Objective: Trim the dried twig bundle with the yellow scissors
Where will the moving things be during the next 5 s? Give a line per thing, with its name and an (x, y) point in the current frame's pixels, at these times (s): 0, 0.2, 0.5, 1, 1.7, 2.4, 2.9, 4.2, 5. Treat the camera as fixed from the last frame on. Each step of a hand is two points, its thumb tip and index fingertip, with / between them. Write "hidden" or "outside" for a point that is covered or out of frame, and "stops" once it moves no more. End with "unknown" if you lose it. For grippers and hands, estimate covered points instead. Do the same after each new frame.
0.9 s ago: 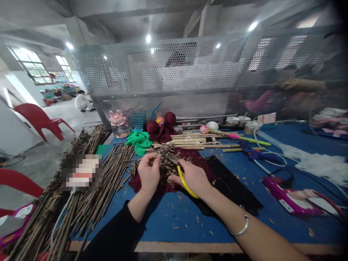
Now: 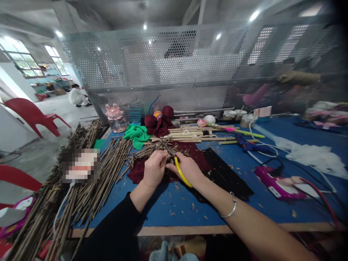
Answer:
yellow-handled scissors: (177, 162) (177, 162) (182, 158) (190, 150) (197, 149) (194, 149) stops
small dried twig bundle: (167, 152) (167, 152) (149, 144) (148, 150) (152, 147) hidden hidden (148, 150) hidden
left hand: (168, 157)/(171, 155) (168, 157)/(170, 155) (146, 144)/(146, 144) (150, 155)/(147, 159) (178, 154)/(177, 156) (173, 150)/(176, 148) unknown
right hand: (168, 164)/(174, 158) (169, 163)/(174, 158) (172, 162)/(178, 149) (182, 152)/(186, 150) (199, 152)/(197, 146) (196, 153)/(196, 148) stops

